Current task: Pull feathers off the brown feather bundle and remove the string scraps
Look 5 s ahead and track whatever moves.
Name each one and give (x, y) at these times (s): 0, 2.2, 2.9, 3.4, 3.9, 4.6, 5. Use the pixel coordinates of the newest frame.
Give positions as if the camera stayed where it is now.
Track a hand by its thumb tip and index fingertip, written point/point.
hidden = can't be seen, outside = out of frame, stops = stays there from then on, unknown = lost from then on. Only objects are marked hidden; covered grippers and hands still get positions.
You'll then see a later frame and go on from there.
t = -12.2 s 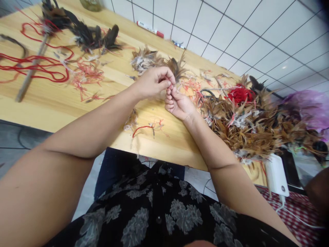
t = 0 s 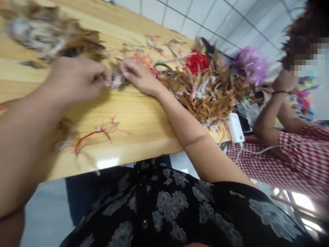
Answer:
small wispy feather: (117, 80) hidden (70, 85) (46, 81) (69, 114) hidden hidden
left hand: (98, 83)/(104, 83) (130, 74)/(135, 77) (54, 95)/(60, 97) (5, 85)/(24, 85) (42, 104)/(54, 108) (81, 76)/(79, 72) (59, 64)/(61, 59)
right hand: (115, 72)/(123, 76) (111, 75)/(104, 82) (119, 78)/(117, 79) (122, 79)/(122, 81) (124, 80)/(124, 81) (124, 80)/(125, 83) (125, 80)/(127, 83)

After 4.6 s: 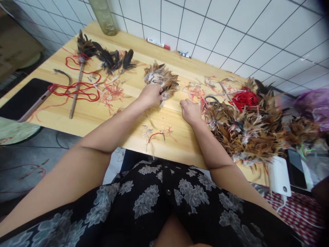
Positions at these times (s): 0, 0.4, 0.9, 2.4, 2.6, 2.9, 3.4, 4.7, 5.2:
small bunch of brown feathers: hidden hidden hidden (156, 80) (159, 84) (156, 80) (155, 79) (166, 84) (159, 83)
left hand: (161, 99)/(161, 97) (156, 93)/(157, 90) (155, 89)/(156, 90) (161, 86)/(155, 88) unknown
right hand: (183, 105)/(181, 106) (183, 105)/(182, 106) (184, 104)/(183, 106) (162, 92)/(162, 89) (158, 92)/(158, 93) (160, 92)/(159, 96) (156, 88)/(159, 93) (165, 80)/(168, 87) (154, 93)/(160, 97)

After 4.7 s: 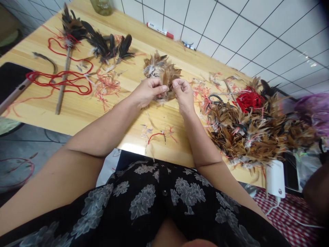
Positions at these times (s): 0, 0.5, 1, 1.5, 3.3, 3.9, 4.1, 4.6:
small bunch of brown feathers: (169, 80) (161, 78) (162, 79) (162, 82) (172, 82) (174, 83) (180, 83) (178, 84)
left hand: (174, 85)/(163, 90) (171, 78)/(160, 84) (172, 82)/(161, 86) (160, 68)/(151, 76) (173, 92)/(165, 93) (177, 95)/(168, 96) (179, 87)/(168, 92) (178, 83)/(167, 90)
right hand: (168, 74)/(171, 83) (155, 89)/(161, 94) (154, 87)/(161, 97) (159, 81)/(166, 94) (160, 85)/(170, 91) (166, 80)/(172, 90) (169, 79)/(175, 87) (166, 86)/(174, 91)

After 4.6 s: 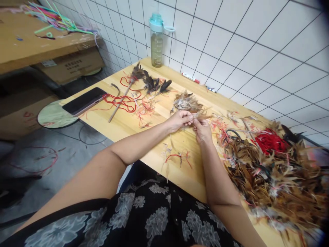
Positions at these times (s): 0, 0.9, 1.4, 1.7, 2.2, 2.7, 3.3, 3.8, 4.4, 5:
small bunch of brown feathers: (200, 117) (207, 112) (205, 111) (203, 111) (204, 111) (203, 111) (197, 111) (195, 111) (192, 109) (193, 110)
left hand: (200, 116)/(190, 120) (176, 104)/(176, 104) (177, 104)/(177, 103) (181, 104)/(177, 105) (173, 109)/(172, 108) (173, 106)/(173, 105) (191, 119)/(187, 116) (193, 119)/(189, 115) (195, 115)/(187, 113) (195, 116)/(188, 116)
right hand: (191, 117)/(195, 121) (195, 112)/(200, 117) (196, 111)/(198, 116) (192, 110)/(195, 115) (197, 109)/(196, 115) (196, 109)/(194, 115) (190, 111)/(190, 117) (188, 110)/(190, 119) (185, 111)/(187, 119) (184, 114)/(186, 122)

